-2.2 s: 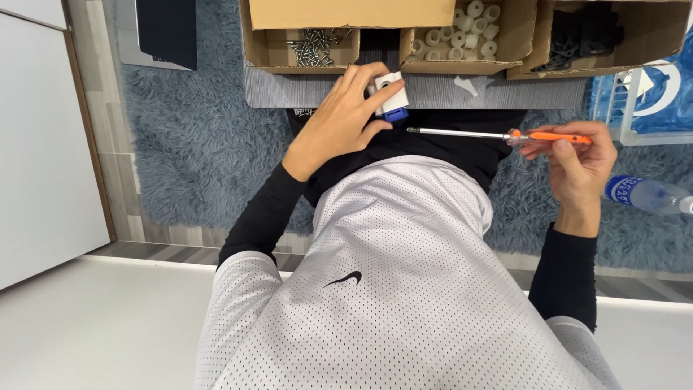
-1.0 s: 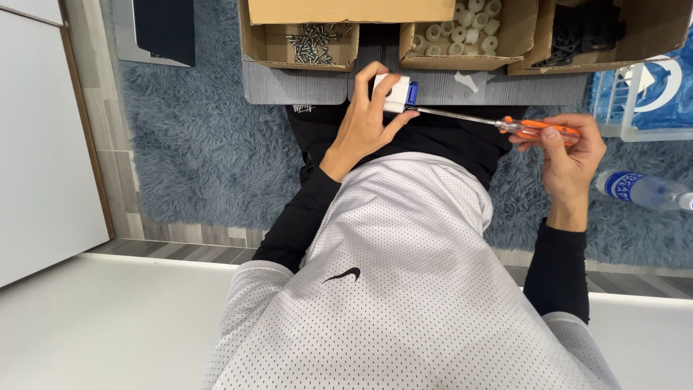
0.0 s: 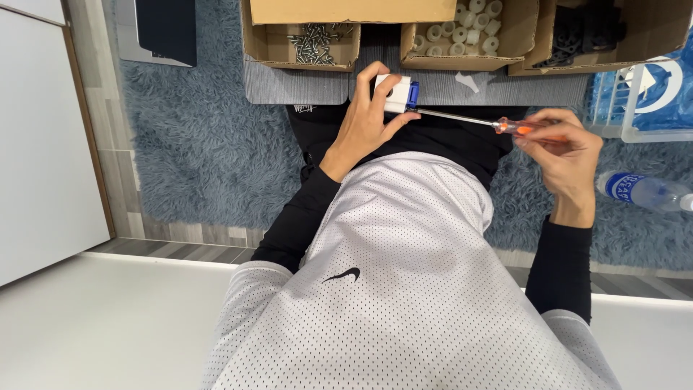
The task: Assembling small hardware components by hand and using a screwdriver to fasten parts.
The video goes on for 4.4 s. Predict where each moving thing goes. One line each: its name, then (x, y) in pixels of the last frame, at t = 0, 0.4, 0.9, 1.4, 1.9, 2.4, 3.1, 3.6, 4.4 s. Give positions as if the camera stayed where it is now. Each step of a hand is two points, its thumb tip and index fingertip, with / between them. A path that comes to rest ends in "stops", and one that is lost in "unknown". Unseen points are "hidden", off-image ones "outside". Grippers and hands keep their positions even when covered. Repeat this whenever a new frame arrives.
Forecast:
right hand: (518, 145)/(532, 133) (529, 130)/(527, 123) (535, 129)/(525, 117) (519, 144)/(533, 125) (524, 138)/(533, 126) (529, 130)/(530, 124) (530, 135)/(535, 126) (538, 120)/(527, 127) (533, 129)/(534, 121)

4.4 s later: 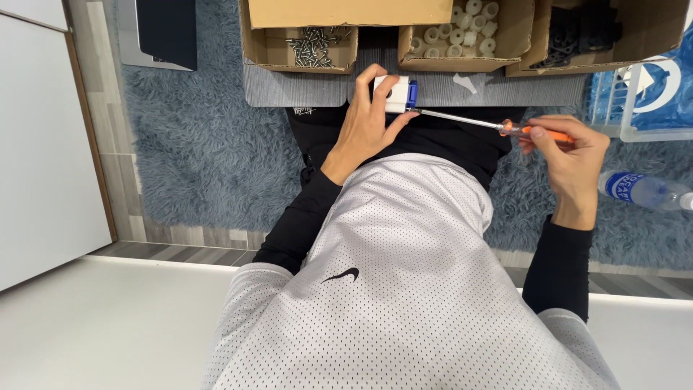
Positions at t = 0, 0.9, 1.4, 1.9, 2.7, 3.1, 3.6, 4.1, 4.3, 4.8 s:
orange-handled screwdriver: (498, 127) (499, 126) (504, 126) (506, 123) (512, 118) (506, 121) (492, 120) stops
small metal screw: (415, 109) (415, 108) (417, 107) (349, 64) hidden hidden hidden hidden hidden hidden
left hand: (415, 112)/(395, 77) (407, 110)/(393, 76) (413, 108)/(415, 93) (349, 69)/(348, 65) (410, 113)/(392, 72) (400, 113)/(389, 92) (398, 111)/(391, 91) (410, 118)/(405, 86) (411, 119)/(409, 90) (409, 120)/(408, 92)
right hand: (533, 130)/(534, 122) (531, 139)/(539, 127) (541, 141)/(549, 128) (545, 151)/(556, 128) (574, 123)/(576, 118) (566, 126)/(570, 120) (544, 124)/(550, 118) (543, 118)/(546, 115) (535, 117)/(531, 119) (517, 143)/(532, 136)

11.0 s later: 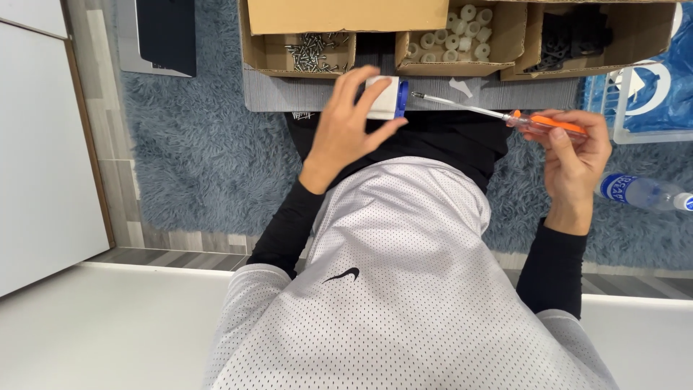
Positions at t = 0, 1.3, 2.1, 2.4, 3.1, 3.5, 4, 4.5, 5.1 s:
orange-handled screwdriver: (501, 116) (488, 127) (484, 123) stops
left hand: (404, 116)/(385, 81) (399, 119)/(401, 104) (398, 119)/(408, 105) stops
right hand: (555, 129)/(565, 118) (536, 133)/(544, 124) (542, 116)/(529, 121) (540, 117)/(531, 124) (541, 115)/(533, 123) (521, 128)/(522, 121) (523, 131)/(518, 116) (514, 141)/(532, 117) (516, 134)/(529, 116)

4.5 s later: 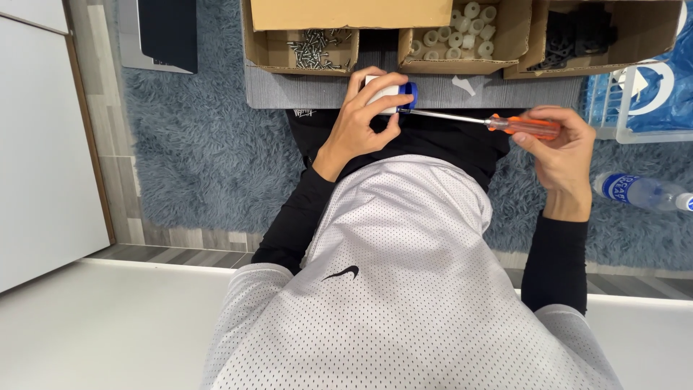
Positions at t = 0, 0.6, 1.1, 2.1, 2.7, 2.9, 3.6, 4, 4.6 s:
orange-handled screwdriver: (484, 121) (484, 122) (484, 126) (494, 124) (498, 124) (497, 120) (503, 119) (492, 124) (485, 123)
small metal screw: (403, 110) (403, 109) (404, 111) (408, 107) (346, 63) hidden hidden hidden hidden
left hand: (396, 117)/(412, 101) (398, 115)/(411, 100) (399, 115)/(413, 102) (405, 111)/(412, 99) (345, 69)/(346, 64) (332, 60)/(325, 62) (398, 113)/(388, 81) (395, 112)/(391, 99) (396, 114)/(403, 101)
right hand: (516, 140)/(535, 116) (518, 132)/(532, 115) (521, 122)/(524, 118) (530, 137)/(539, 125) (536, 142)/(545, 127) (531, 143)/(544, 124) (554, 129)/(561, 119) (537, 134)/(546, 123) (529, 132)/(536, 122)

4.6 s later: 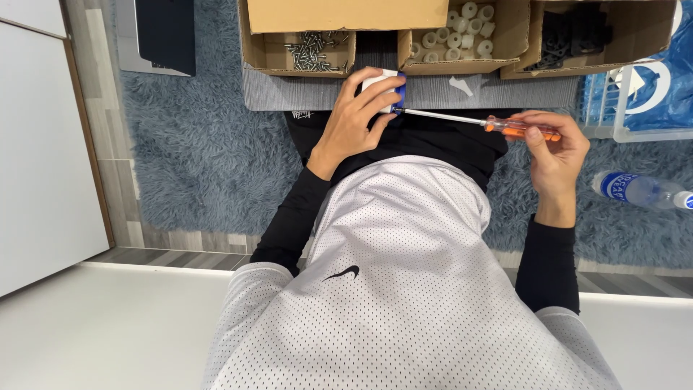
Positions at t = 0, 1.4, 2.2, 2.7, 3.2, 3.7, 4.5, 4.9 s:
right hand: (525, 130)/(532, 121) (511, 131)/(517, 117) (509, 134)/(519, 117) (510, 128)/(513, 115) (511, 125)/(511, 118) (512, 126)/(506, 119) (524, 135)/(527, 123) (530, 136)/(532, 124)

